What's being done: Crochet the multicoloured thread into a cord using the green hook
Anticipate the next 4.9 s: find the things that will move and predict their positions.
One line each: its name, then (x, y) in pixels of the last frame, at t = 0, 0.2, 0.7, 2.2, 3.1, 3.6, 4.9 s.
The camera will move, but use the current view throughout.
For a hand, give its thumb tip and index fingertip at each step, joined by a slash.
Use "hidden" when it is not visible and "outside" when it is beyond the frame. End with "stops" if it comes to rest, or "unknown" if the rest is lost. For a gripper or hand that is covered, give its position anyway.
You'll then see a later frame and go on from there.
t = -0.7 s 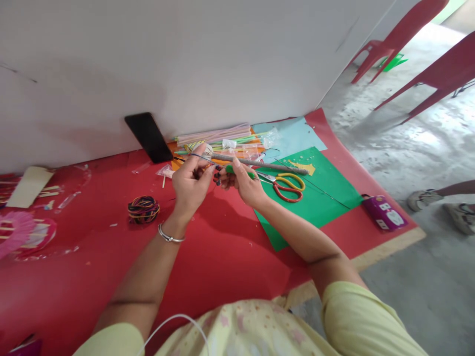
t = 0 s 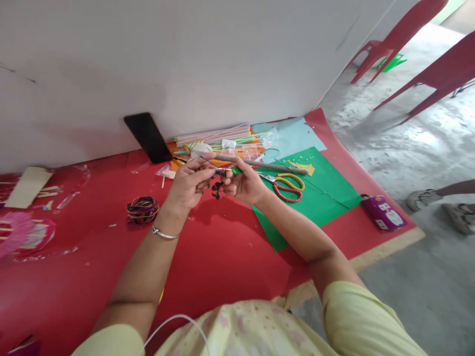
multicoloured crocheted cord: (217, 185) (223, 188) (229, 190) (212, 186) (213, 185) (213, 186) (216, 177)
left hand: (217, 174)/(214, 159) (217, 178)/(218, 162) (216, 177)/(218, 162) (212, 172)/(212, 153) (219, 168)/(210, 149) stops

